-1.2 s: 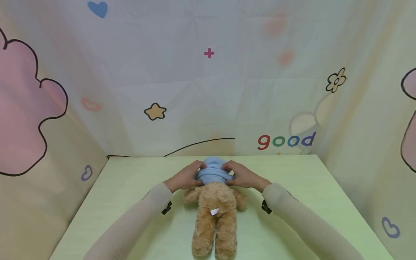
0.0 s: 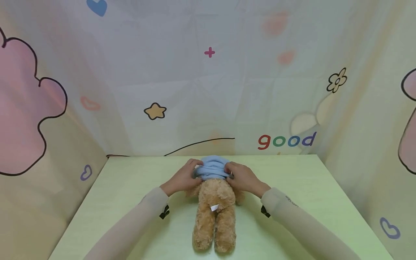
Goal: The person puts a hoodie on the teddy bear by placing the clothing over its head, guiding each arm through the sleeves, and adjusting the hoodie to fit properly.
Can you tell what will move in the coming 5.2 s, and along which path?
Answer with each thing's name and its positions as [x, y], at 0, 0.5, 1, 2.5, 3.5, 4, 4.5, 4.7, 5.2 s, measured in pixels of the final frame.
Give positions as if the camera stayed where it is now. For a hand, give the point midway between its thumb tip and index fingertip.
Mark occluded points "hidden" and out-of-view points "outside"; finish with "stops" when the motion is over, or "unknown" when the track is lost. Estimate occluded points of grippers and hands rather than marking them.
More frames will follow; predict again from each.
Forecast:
brown plush teddy bear: [216, 194] [215, 193] [213, 189] [217, 182] stops
light blue toy hoodie: [213, 168] [212, 168] [210, 162] [213, 157] [217, 158] stops
left hand: [205, 168] [198, 178] [201, 168] [209, 179] [213, 169] [212, 168] [213, 166] [214, 166] [216, 171]
right hand: [228, 173] [221, 174] [220, 171] [231, 172] [227, 168] [221, 164] [223, 164] [222, 163] [226, 167]

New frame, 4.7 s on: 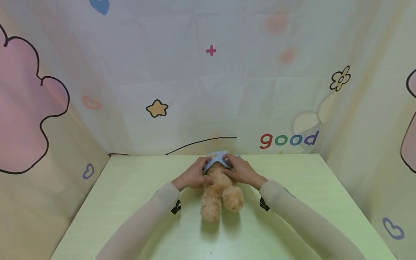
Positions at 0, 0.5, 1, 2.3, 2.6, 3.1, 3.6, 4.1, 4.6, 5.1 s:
light blue toy hoodie: [217, 159] [218, 160] [220, 163] [216, 160] [217, 161] [219, 165] [221, 162] [222, 164] [220, 165] [220, 167]
left hand: [215, 165] [218, 170] [219, 178] [216, 161] [216, 161] [216, 164] [219, 163] [219, 163] [217, 163] [214, 168]
right hand: [224, 162] [227, 166] [229, 174] [222, 159] [223, 160] [225, 163] [227, 162] [228, 163] [226, 163] [227, 167]

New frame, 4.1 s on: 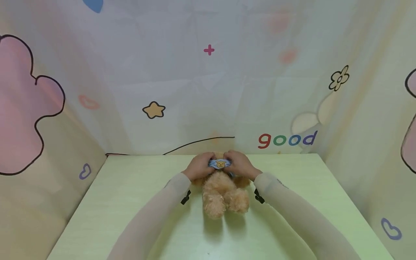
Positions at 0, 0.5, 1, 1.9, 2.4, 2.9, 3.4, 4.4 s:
brown plush teddy bear: [220, 183] [218, 182] [218, 182] [218, 187] [216, 185] [214, 185] [206, 183] [215, 180]
light blue toy hoodie: [220, 164] [218, 165] [218, 167] [217, 176] [214, 171] [212, 167] [218, 157] [211, 154]
left hand: [217, 163] [215, 163] [212, 168] [209, 180] [200, 169] [203, 167] [214, 157] [206, 165]
right hand: [226, 164] [224, 163] [225, 167] [224, 179] [227, 171] [224, 177] [219, 166] [222, 170]

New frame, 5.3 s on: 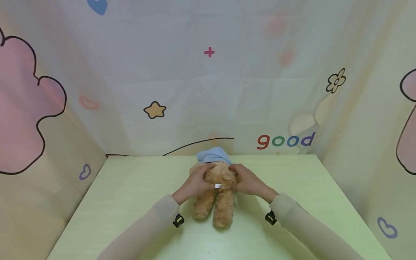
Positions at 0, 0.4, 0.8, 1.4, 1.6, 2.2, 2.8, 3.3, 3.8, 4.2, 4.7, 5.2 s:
brown plush teddy bear: [218, 178] [213, 179] [212, 185] [212, 188] [213, 189] [211, 189] [212, 190] [211, 189] [213, 190] stops
light blue toy hoodie: [214, 155] [214, 157] [212, 160] [210, 165] [210, 166] [211, 166] [208, 166] [209, 167] [211, 169] [212, 170] [207, 170] [211, 170]
left hand: [217, 171] [214, 165] [211, 170] [208, 181] [207, 182] [210, 176] [209, 182] [207, 182] [208, 183] stops
right hand: [230, 172] [225, 163] [220, 167] [220, 171] [220, 173] [220, 171] [219, 168] [222, 171] [223, 175] [223, 183] stops

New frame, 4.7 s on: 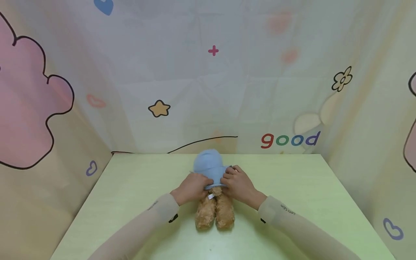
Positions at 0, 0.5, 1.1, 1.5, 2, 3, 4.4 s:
brown plush teddy bear: [215, 191] [215, 192] [217, 186] [218, 187] [218, 200] [218, 210] [214, 194]
light blue toy hoodie: [210, 168] [214, 168] [216, 163] [217, 164] [219, 176] [218, 185] [217, 173]
left hand: [208, 185] [210, 184] [207, 156] [209, 157] [212, 164] [216, 173] [209, 165]
right hand: [225, 183] [226, 183] [227, 152] [227, 153] [226, 164] [225, 172] [225, 164]

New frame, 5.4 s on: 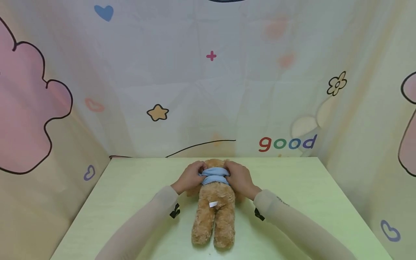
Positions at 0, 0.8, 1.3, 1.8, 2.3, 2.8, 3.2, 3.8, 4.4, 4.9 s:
brown plush teddy bear: [216, 195] [216, 195] [214, 196] [215, 195] [216, 190] [215, 189] [215, 186] [215, 181] [213, 178] [208, 178]
light blue toy hoodie: [214, 176] [217, 175] [215, 181] [214, 178] [214, 173] [214, 173] [214, 170] [214, 165] [212, 159] [222, 162]
left hand: [209, 171] [215, 183] [210, 190] [210, 188] [210, 183] [207, 182] [205, 178] [198, 172] [202, 159] [219, 157]
right hand: [226, 170] [226, 181] [227, 189] [224, 186] [225, 181] [228, 181] [229, 178] [225, 171] [223, 170] [221, 172]

